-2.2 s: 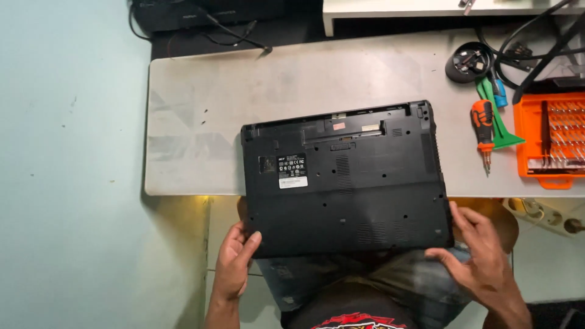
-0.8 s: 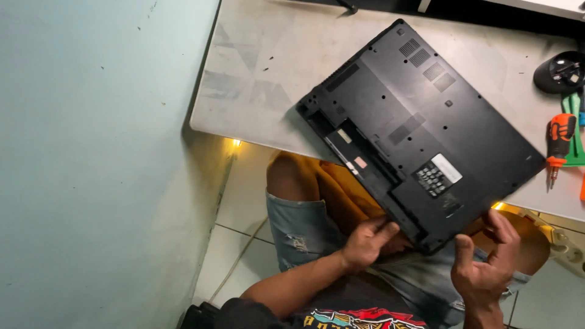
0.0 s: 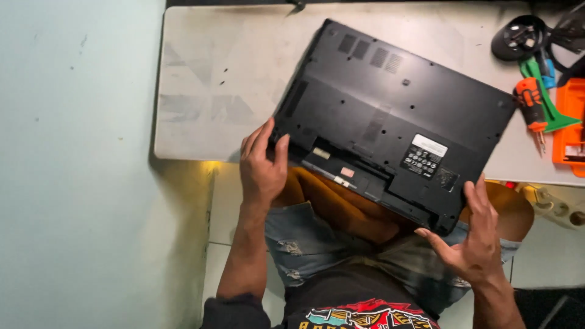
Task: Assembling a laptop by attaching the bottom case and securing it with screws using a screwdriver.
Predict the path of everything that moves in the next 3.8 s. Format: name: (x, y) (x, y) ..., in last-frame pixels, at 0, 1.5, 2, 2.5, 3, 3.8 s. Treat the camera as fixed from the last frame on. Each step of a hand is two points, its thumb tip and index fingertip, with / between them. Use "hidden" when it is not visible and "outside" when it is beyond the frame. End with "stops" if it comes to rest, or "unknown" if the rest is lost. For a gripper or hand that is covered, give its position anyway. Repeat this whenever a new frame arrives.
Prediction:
black laptop: (393, 126) (380, 111) (377, 118) stops
left hand: (285, 139)/(272, 120) (269, 155)/(254, 136) (277, 173)/(254, 133) (285, 173)/(257, 135) (287, 172)/(262, 138) (291, 175)/(253, 140)
right hand: (422, 235)/(470, 185) (485, 175)/(507, 131) (455, 197)/(483, 143) (442, 209)/(481, 151) (431, 208)/(466, 158) (430, 211)/(457, 162)

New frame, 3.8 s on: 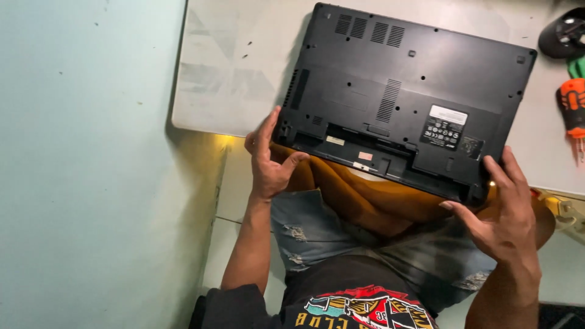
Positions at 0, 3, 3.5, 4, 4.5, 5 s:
black laptop: (404, 102) (342, 48) (364, 57) (388, 81) (402, 89) (394, 91)
small black screw: (245, 56) (245, 56) (245, 56) (245, 56) (240, 46) (277, 99)
left hand: (308, 156)/(274, 116) (298, 132)/(283, 111) (294, 133)/(279, 109) (295, 135)/(277, 106) (243, 52)/(240, 43) (229, 56)/(226, 58)

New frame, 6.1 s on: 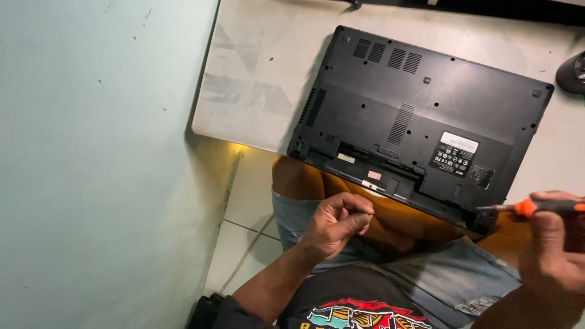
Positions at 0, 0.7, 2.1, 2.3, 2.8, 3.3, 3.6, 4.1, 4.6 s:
black laptop: (420, 128) (420, 128) (420, 128) (420, 128) (394, 123) (398, 123) (399, 122) (398, 122) (394, 125)
orange and black screwdriver: (539, 208) (461, 245) (502, 254) (538, 252) outside outside (575, 202) (563, 206) (566, 217)
small black screw: (360, 212) (383, 236) (405, 232) (430, 233) (506, 228) (512, 198) (511, 198) hidden hidden
left hand: (366, 220)/(368, 213) (376, 243)/(370, 197) (401, 236)/(400, 208) (429, 241)/(431, 213) (445, 232)/(445, 244) (452, 221)/(456, 235) (454, 221)/(459, 232) (453, 222)/(457, 230) (449, 224)/(450, 235)
right hand: (548, 206)/(539, 198) (444, 253)/(499, 242) (450, 264)/(540, 270) (479, 267)/(579, 273) outside/(572, 245) (538, 230)/outside (531, 226)/outside (536, 234)/outside (528, 231)/outside

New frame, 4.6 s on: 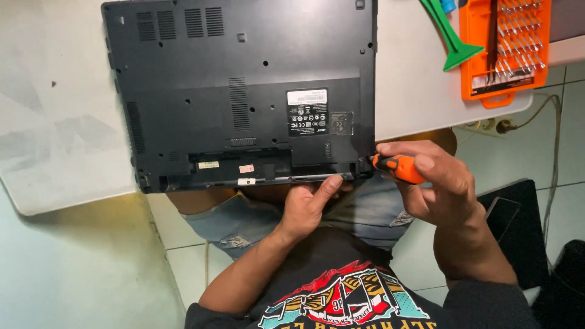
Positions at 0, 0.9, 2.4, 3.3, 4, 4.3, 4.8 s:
orange and black screwdriver: (397, 166) (424, 176) (400, 193) (400, 201) (402, 204) (401, 203) (401, 198)
left hand: (337, 179)/(346, 185) (340, 177)/(345, 181) (346, 175)/(366, 167) (349, 176)/(367, 173) stops
right hand: (391, 171)/(420, 166) (407, 185)/(454, 165) (394, 209)/(393, 185) (399, 208)/(389, 186) (396, 215)/(392, 186) (401, 206)/(389, 190) (404, 206)/(398, 181)

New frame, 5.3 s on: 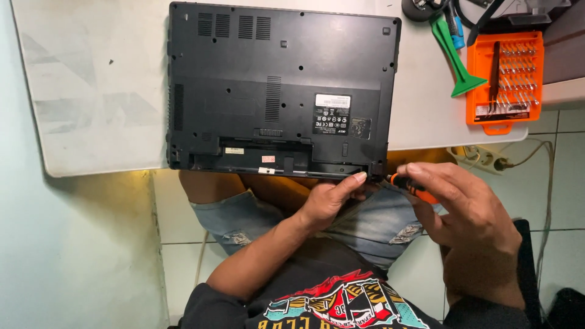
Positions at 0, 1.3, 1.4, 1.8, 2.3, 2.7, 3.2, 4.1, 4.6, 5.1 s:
right hand: (415, 195)/(409, 169) (413, 199)/(415, 176) (408, 194)/(410, 185) (410, 208)/(419, 195) (417, 198)/(415, 191) (421, 208)/(419, 182) (411, 203)/(422, 182) (413, 199)/(422, 180) (417, 200)/(408, 188) (421, 200)/(411, 179)

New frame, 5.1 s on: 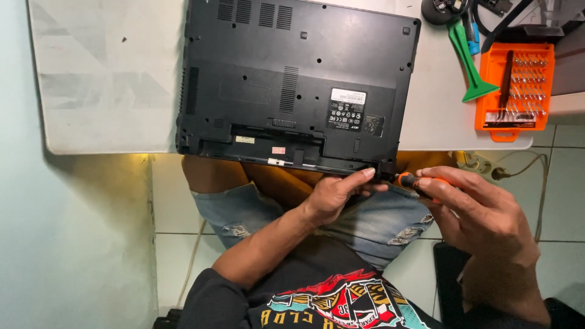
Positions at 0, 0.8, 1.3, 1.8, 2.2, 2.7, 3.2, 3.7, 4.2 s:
black laptop: (296, 86) (297, 95) (300, 105) (302, 129) (307, 120) (307, 120) (313, 118) (315, 114) (311, 116)
orange and black screwdriver: (420, 185) (453, 181) (420, 165) (419, 112) (410, 149) (416, 136) (431, 124) (412, 128) (399, 121)
left hand: (373, 172)/(385, 177) (194, 175)/(172, 157) (211, 130)/(180, 105) (245, 217)/(220, 195) (216, 145)/(184, 118) (216, 152)/(189, 124) stops
right hand: (431, 200)/(423, 179) (455, 182)/(485, 148) (389, 186)/(431, 139) (399, 112)/(425, 88) (384, 149)/(410, 120) (389, 141)/(405, 103) (403, 131)/(408, 99) (428, 137)/(405, 95) (416, 140)/(390, 81)

